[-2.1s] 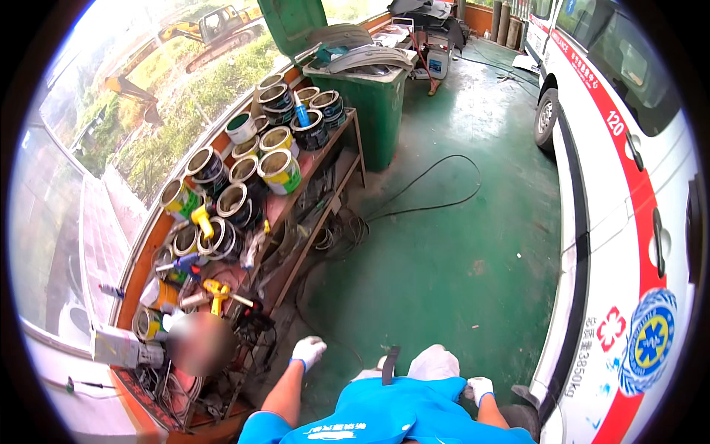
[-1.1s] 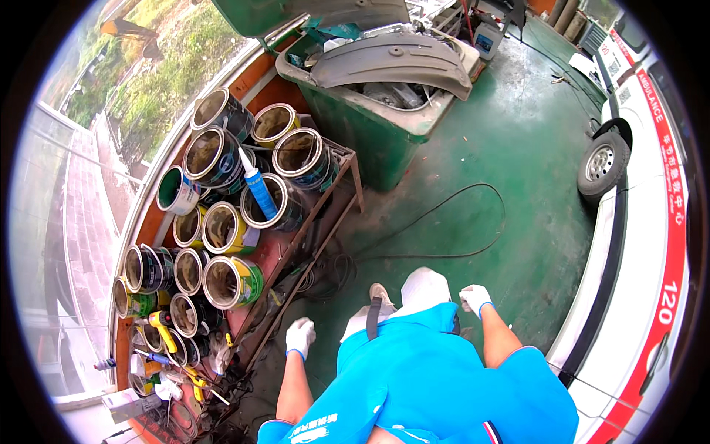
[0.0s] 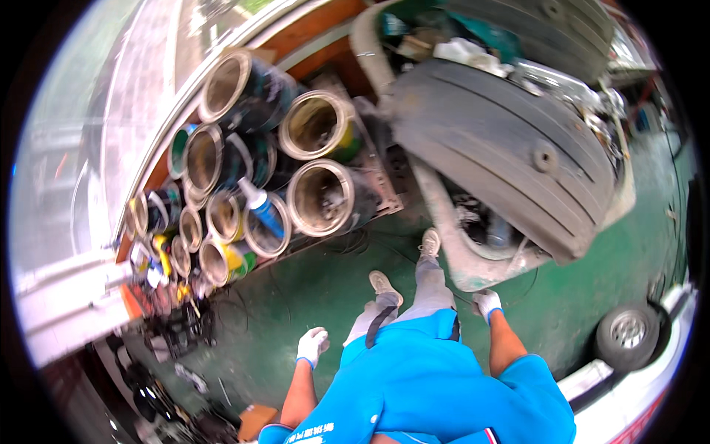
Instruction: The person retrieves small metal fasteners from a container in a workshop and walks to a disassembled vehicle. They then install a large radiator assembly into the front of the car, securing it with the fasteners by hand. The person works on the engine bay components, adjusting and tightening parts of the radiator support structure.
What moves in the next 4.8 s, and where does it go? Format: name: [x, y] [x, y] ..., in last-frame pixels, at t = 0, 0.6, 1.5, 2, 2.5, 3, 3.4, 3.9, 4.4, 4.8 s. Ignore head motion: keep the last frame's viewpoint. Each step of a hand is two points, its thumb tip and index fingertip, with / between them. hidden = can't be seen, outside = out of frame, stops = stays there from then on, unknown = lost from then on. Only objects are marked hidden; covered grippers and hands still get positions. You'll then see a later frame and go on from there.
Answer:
left hand: [325, 333]/[324, 329] [337, 364]/[338, 360] [331, 373]/[333, 370] [299, 345]/[301, 341] [291, 339]/[294, 335] [291, 341]/[295, 337] [285, 335]/[288, 332] [287, 338]/[290, 334] [291, 347]/[294, 345] [286, 345]/[289, 342]
right hand: [473, 296]/[474, 296] [440, 285]/[441, 287] [361, 279]/[364, 273] [374, 290]/[379, 284] [216, 264]/[212, 258] [245, 234]/[250, 232] [243, 239]/[248, 238] [201, 224]/[204, 222] [220, 213]/[222, 211] [215, 216]/[219, 214]

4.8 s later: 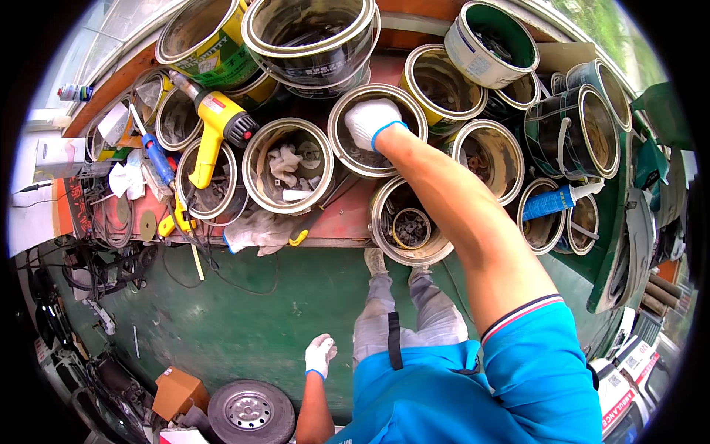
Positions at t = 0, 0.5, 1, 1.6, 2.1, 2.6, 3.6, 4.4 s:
small metal clip fasteners: hidden hidden hidden hidden [365, 231] [374, 226] [366, 228] [377, 249]
left hand: [330, 340]/[328, 335] [327, 326]/[323, 320] [325, 325]/[323, 320] [301, 290]/[302, 282] [352, 234]/[364, 211] [360, 230]/[368, 213] [357, 231]/[360, 215] [367, 253]/[372, 239]
right hand: [360, 127]/[360, 126] [400, 123]/[391, 119] [366, 133]/[367, 134] [370, 139]/[374, 136] [373, 244]/[369, 222] [385, 227]/[378, 213] [371, 235]/[372, 217] [382, 259]/[384, 244]

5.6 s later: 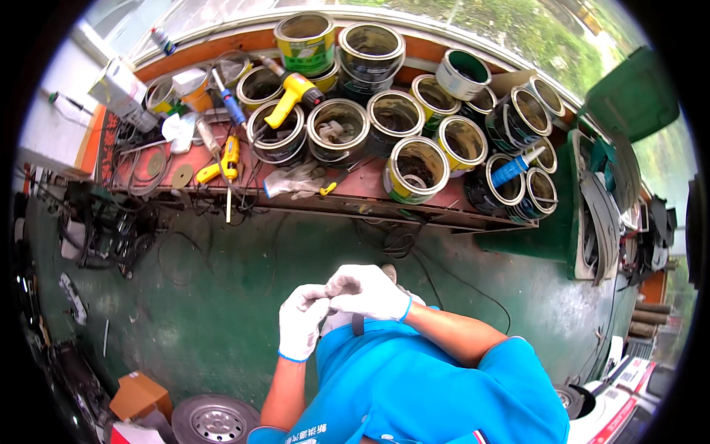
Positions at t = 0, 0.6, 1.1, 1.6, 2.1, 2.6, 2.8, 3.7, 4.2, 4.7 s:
small metal clip fasteners: hidden [425, 265] [442, 243] [457, 223] [464, 221] [465, 219] [466, 221] [469, 216] [461, 211] [458, 217]
left hand: [325, 303]/[324, 291] [421, 272]/[421, 260] [440, 235]/[436, 225] [416, 181]/[411, 180] [407, 181]/[404, 182] [407, 179]/[402, 180] [407, 179]/[401, 180] [423, 176]/[420, 173] [412, 174]/[413, 164] [397, 171]/[396, 164]
right hand: [333, 305]/[332, 292] [427, 269]/[426, 260] [454, 235]/[450, 227] [459, 228]/[459, 221] [467, 224]/[469, 218] [469, 221]/[470, 216] [471, 224]/[471, 218] [472, 218]/[473, 214] [466, 213]/[466, 208] [462, 220]/[461, 215]

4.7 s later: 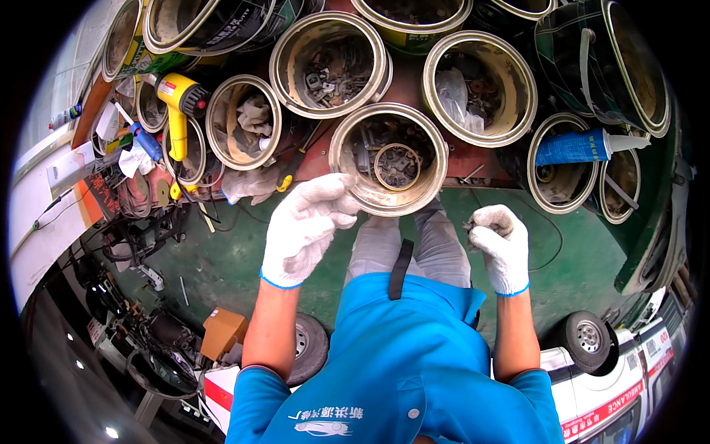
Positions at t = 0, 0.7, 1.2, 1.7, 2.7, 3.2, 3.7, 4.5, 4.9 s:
small metal clip fasteners: [469, 225] [474, 227] [479, 225] [481, 222] [482, 223] [485, 221] [490, 220] [490, 214] [486, 215]
left hand: [327, 218]/[334, 187] [389, 150]/[387, 144] [390, 147]/[382, 144] [344, 180]/[351, 164] [387, 175]/[384, 175] [379, 174]/[382, 176] [377, 175]/[376, 172] [393, 191]/[396, 178] [345, 220]/[362, 181]
right hand: [472, 234]/[477, 218] [480, 233]/[485, 220] [484, 231]/[487, 219] [484, 229]/[489, 217] [487, 229]/[491, 217] [490, 227]/[494, 215] [495, 226]/[498, 214] [494, 221]/[498, 209] [492, 223]/[497, 208]

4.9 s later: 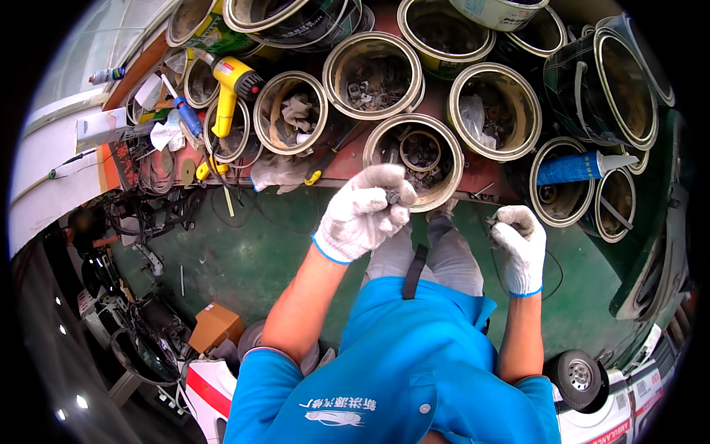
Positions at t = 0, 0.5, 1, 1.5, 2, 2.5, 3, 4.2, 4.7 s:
small metal clip fasteners: [491, 221] [444, 248] [338, 300] [242, 332] [191, 316] [174, 299] [160, 283] hidden hidden
small dark metal bolts: [393, 196] [370, 283] hidden hidden hidden hidden hidden hidden hidden
left hand: [374, 201]/[393, 169] [365, 293]/[370, 262] [301, 346]/[299, 337] [247, 359]/[242, 355] [205, 335]/[204, 330] [180, 323]/[180, 319] [163, 315]/[164, 313] [147, 307]/[147, 306] [142, 300]/[142, 298]
right hand: [496, 227]/[501, 216] [451, 255]/[452, 238] [343, 304]/[341, 292] [241, 333]/[238, 327] [189, 315]/[190, 312] [171, 298]/[173, 296] [158, 281]/[159, 280] [154, 263]/[154, 264] [135, 272]/[136, 270]

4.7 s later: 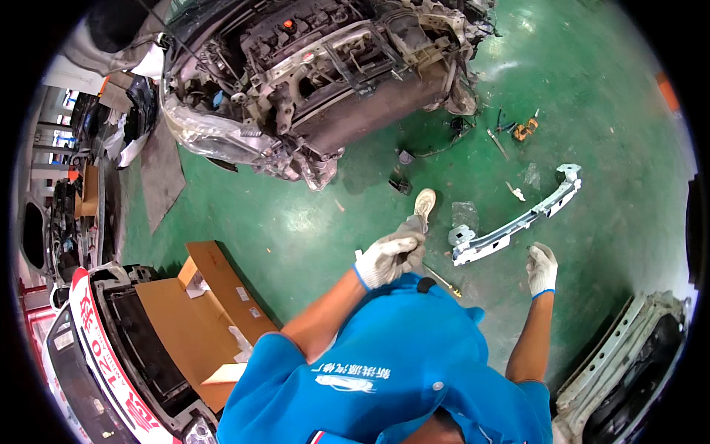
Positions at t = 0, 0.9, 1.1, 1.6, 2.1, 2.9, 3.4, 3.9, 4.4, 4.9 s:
left hand: [409, 240]/[421, 239] [491, 117]/[491, 124] [484, 128]/[484, 133] [460, 120]/[458, 124] [465, 116]/[455, 116] [464, 117]/[455, 115] [464, 118]/[455, 117] [466, 120]/[465, 122] [466, 114]/[465, 114] [467, 114]/[466, 115]
right hand: [535, 251]/[535, 247] [537, 111]/[535, 112] [514, 103]/[513, 105] [478, 103]/[474, 102] [470, 105]/[468, 102] [467, 107]/[464, 106] stops

